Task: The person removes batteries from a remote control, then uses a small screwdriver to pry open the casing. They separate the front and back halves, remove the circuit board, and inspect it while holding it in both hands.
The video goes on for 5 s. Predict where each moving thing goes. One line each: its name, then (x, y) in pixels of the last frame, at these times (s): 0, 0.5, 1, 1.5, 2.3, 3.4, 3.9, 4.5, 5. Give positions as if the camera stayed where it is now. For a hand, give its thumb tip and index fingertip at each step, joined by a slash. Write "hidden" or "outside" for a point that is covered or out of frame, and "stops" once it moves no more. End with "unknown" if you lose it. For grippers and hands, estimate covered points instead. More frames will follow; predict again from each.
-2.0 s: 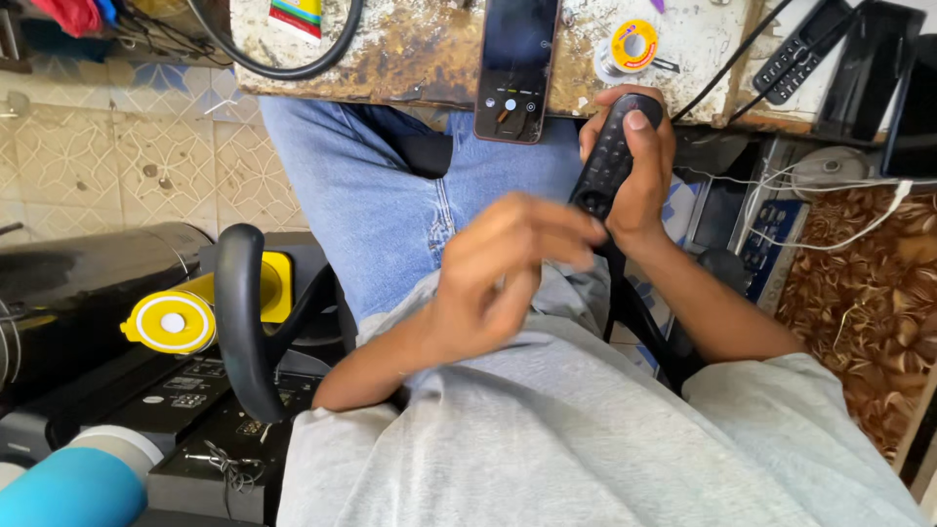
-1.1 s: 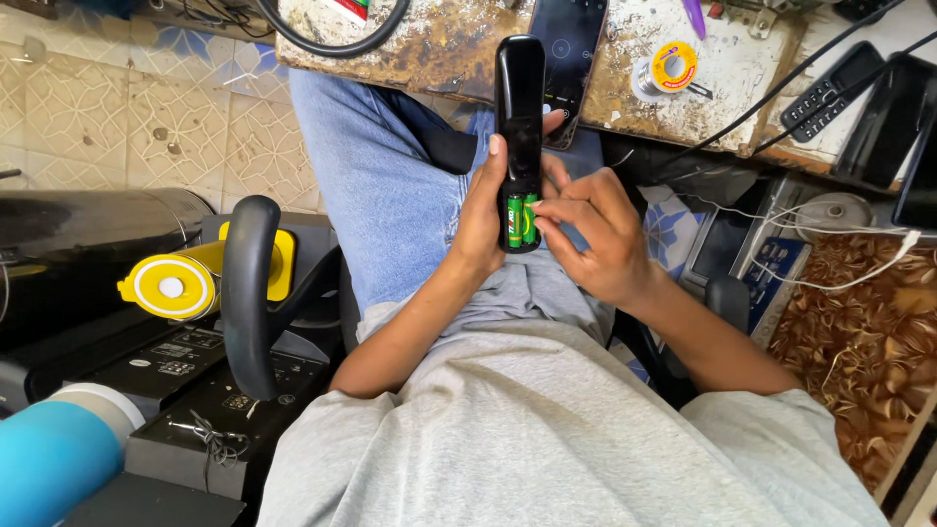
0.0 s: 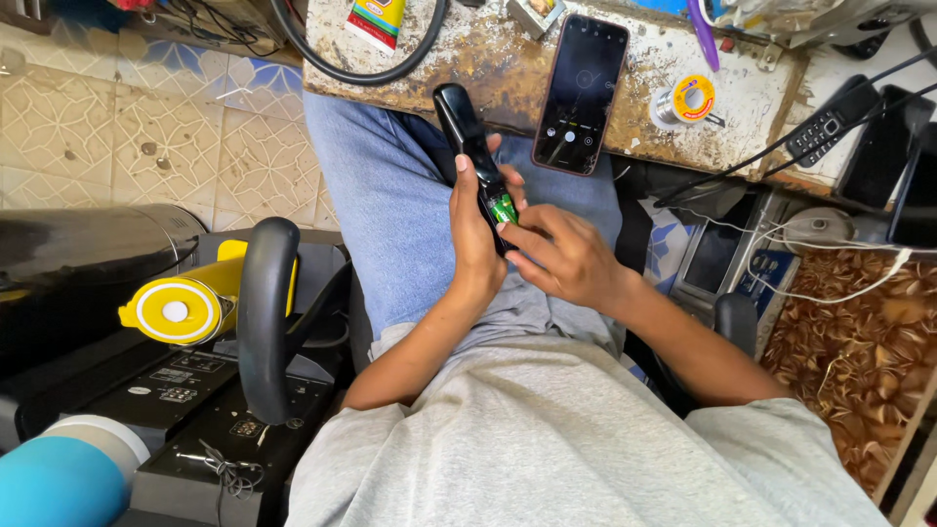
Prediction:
black remote control: (476, 161) (405, 140) (425, 131) (420, 129) (398, 116) (412, 120) (430, 143) (411, 160) (440, 176)
green AA battery: (501, 214) (485, 49) (514, 29) stops
green AA battery: (511, 208) (453, 182) (466, 187) (459, 174) (442, 165) (468, 25) (478, 28) stops
small metal screwdriver: (713, 120) (713, 120) (713, 120) (713, 120) (713, 120) (713, 120) (714, 120) (714, 120) (687, 171)
left hand: (461, 169)/(497, 150) (383, 152)/(423, 114) (405, 145)/(452, 112) (406, 141)/(449, 122) (385, 127)/(437, 132) (425, 138)/(424, 99) (444, 156)/(439, 111) (394, 148)/(412, 107) (436, 165)/(456, 115)
right hand: (511, 259)/(498, 235) (491, 60)/(495, 68) (475, 105)/(478, 96) (455, 192)/(462, 171) (453, 213)/(456, 189) (481, 71)/(477, 55) (622, 110)/(622, 88) (735, 128)/(732, 110) (729, 139)/(726, 129)

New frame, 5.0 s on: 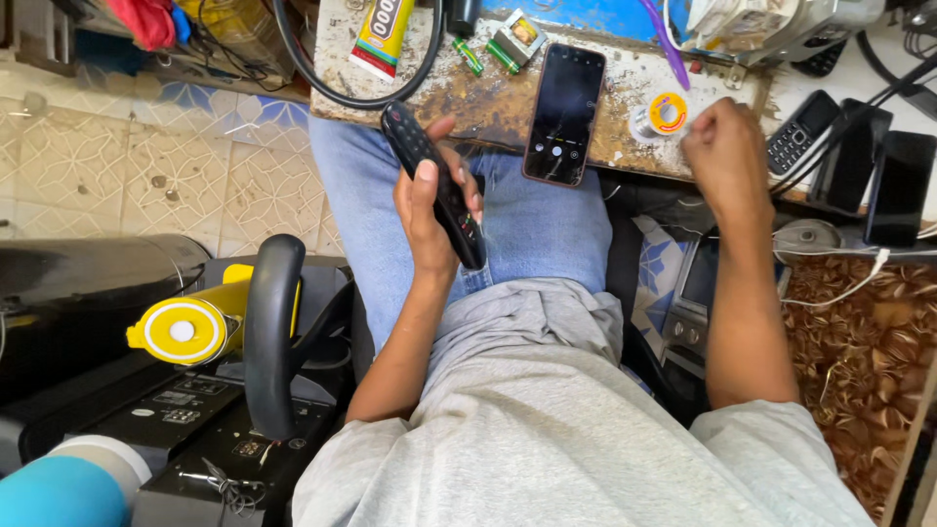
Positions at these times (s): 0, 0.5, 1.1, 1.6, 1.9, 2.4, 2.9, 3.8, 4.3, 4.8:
black remote control: (436, 184) (498, 242) (535, 291) (531, 281) (531, 266) (530, 260) (521, 264) (506, 261) (520, 242) (526, 261)
small metal screwdriver: (667, 175) (629, 241) (588, 271) (585, 271) (599, 240) (585, 220) (565, 227) (551, 245) (549, 230) (547, 215)
left hand: (432, 173)/(449, 130) (464, 214)/(535, 234) (500, 248)/(566, 302) (504, 249)/(567, 298) (524, 238)/(559, 274) (510, 219)/(551, 253) (475, 200)/(535, 225) (463, 223)/(516, 242) (493, 210)/(521, 220) (476, 205)/(521, 226)
right hand: (704, 151)/(700, 142) (591, 230)/(587, 218) (563, 277)/(552, 276) (559, 278)/(548, 277) (577, 251)/(563, 247) (564, 222)/(559, 219) (544, 237)/(535, 227) (536, 251)/(523, 247) (546, 228)/(535, 220) (537, 222)/(528, 213)

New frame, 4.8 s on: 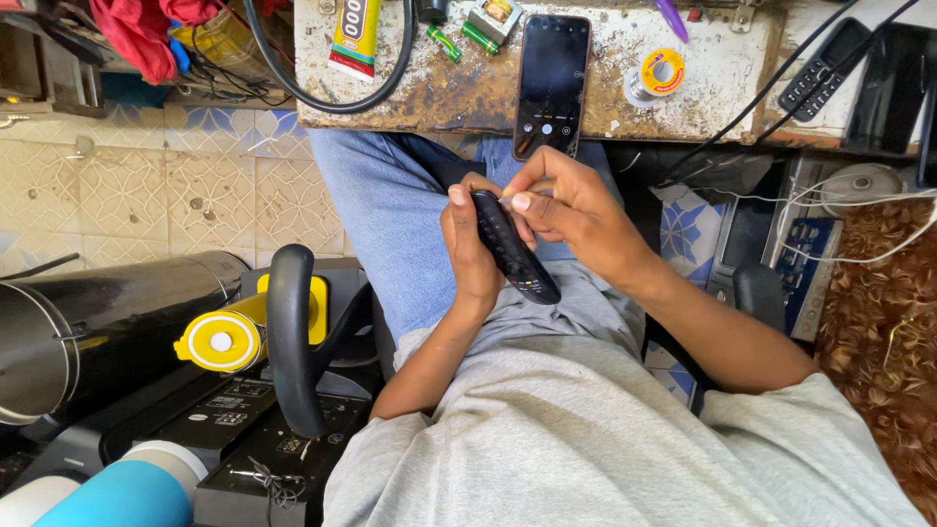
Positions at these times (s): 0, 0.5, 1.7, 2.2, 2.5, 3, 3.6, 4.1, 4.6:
small metal screwdriver: (524, 201) (521, 225) (521, 208) (518, 214) (518, 218) (522, 209) (525, 200) (531, 193) (523, 196)
left hand: (453, 198)/(506, 214) (435, 201)/(497, 222) (460, 201)/(500, 221) (456, 181)/(498, 212) (456, 182)/(498, 212) (489, 186)/(495, 212) (488, 185)/(488, 205) (504, 187)/(486, 205) (480, 179)/(491, 197)
right hand: (519, 208)/(511, 199) (508, 235)/(498, 228) (511, 219)/(504, 213) (505, 223)/(496, 214) (505, 226)/(498, 222) (517, 224)/(515, 216) (511, 210)/(509, 202) (512, 212)/(507, 202) (503, 207)/(501, 197)

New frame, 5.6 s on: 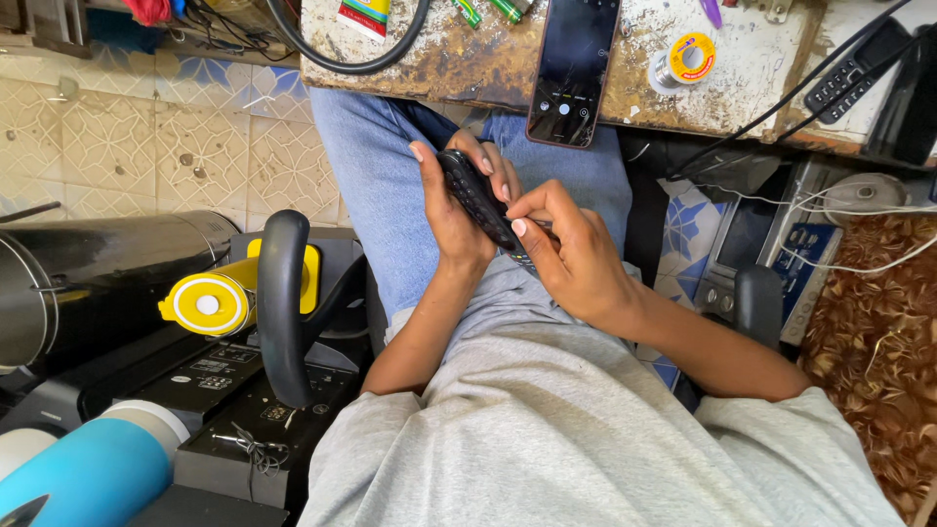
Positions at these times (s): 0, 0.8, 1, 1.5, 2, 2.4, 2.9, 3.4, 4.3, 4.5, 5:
black remote control: (488, 212) (496, 212) (491, 211) (459, 207) (449, 200) (467, 189) (464, 172) (432, 184) (435, 176) (430, 176) (413, 190)
small metal screwdriver: (539, 224) (540, 212) (537, 207) (543, 230) (541, 215) (539, 205) (540, 212) (534, 251) (537, 229) (539, 229) (520, 270)
left hand: (410, 157)/(486, 177) (401, 164)/(482, 178) (386, 154)/(462, 167) (348, 159)/(420, 164) (336, 186)/(415, 171) (376, 138)/(446, 132) (410, 155)/(492, 177) (366, 170)/(448, 196) (371, 171)/(465, 188) (365, 160)/(449, 185) (349, 170)/(411, 200)
right hand: (526, 230)/(517, 224) (530, 218)/(527, 213) (525, 218)/(518, 211) (531, 242)/(522, 234) (524, 227)/(516, 224) (524, 223)/(519, 215) (526, 225)/(518, 214) (525, 262)/(513, 257) (523, 239)/(519, 232) (523, 238)/(519, 230) (511, 281)/(497, 275)

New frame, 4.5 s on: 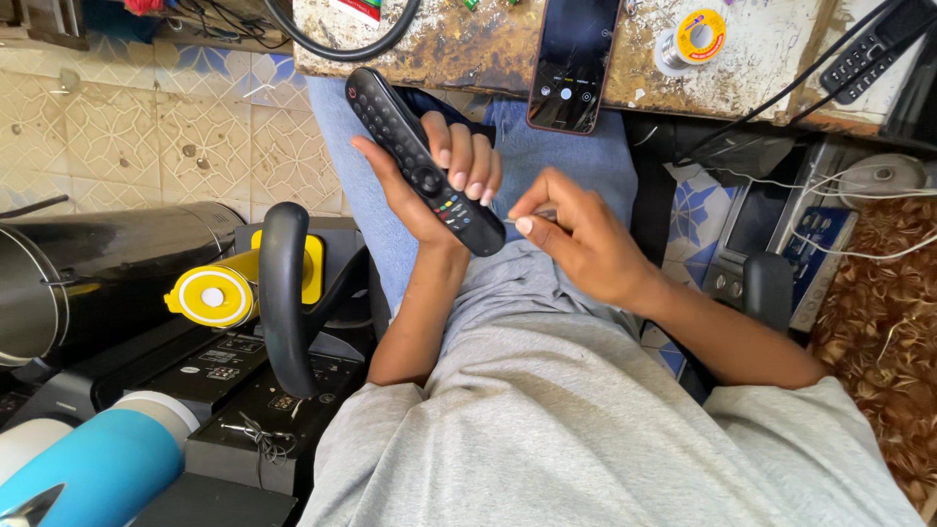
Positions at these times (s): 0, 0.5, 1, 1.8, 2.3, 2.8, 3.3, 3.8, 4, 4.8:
black remote control: (425, 165) (407, 180) (383, 186) (404, 174) (395, 193) (615, 195) (583, 269) (551, 269) (551, 267) (557, 227)
small metal screwdriver: (539, 218) (520, 261) (526, 247) (534, 212) (555, 175) (789, 72) (690, 176) (598, 273) (591, 277) (595, 224)
left hand: (358, 151)/(444, 174) (341, 161)/(406, 191) (312, 199)/(407, 206) (337, 184)/(429, 177) (326, 228)/(411, 188) (586, 279)/(601, 164) (520, 349)/(613, 260) (547, 325)/(595, 262) (552, 326)/(591, 258) (573, 259)/(567, 233)
right hand: (523, 228)/(518, 220) (510, 272)/(496, 266) (517, 257)/(507, 256) (522, 224)/(515, 216) (539, 181)/(524, 178) (784, 99)/(758, 104) (653, 245)/(620, 234) (625, 276)/(600, 263) (623, 279)/(593, 277) (622, 224)/(609, 236)

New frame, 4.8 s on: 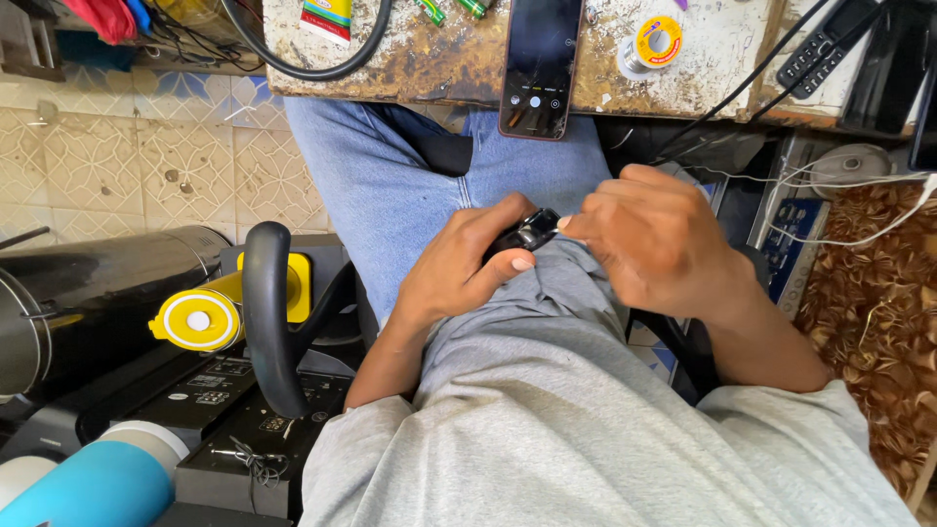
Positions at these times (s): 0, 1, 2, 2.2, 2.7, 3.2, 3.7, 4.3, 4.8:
black remote control: (526, 234) (515, 217) (500, 292) (501, 293) (516, 281) (514, 274) (521, 267) (520, 216) (540, 245)
small metal screwdriver: (558, 230) (546, 207) (544, 294) (542, 295) (554, 283) (553, 285) (560, 277) (579, 250) (594, 228)
left hand: (541, 264)/(537, 239) (537, 249)/(524, 222) (471, 341)/(548, 288) (471, 342)/(548, 291) (493, 311)/(547, 288) (521, 323)/(545, 273) (541, 310)/(546, 267) (534, 241)/(529, 228) (538, 270)/(546, 258)
right hand: (582, 229)/(573, 240) (563, 203)/(557, 216) (561, 300)/(542, 298) (566, 296)/(544, 301) (564, 278)/(554, 286) (570, 292)/(554, 293) (572, 276)/(575, 288) (574, 218)/(571, 237) (572, 249)/(578, 250)

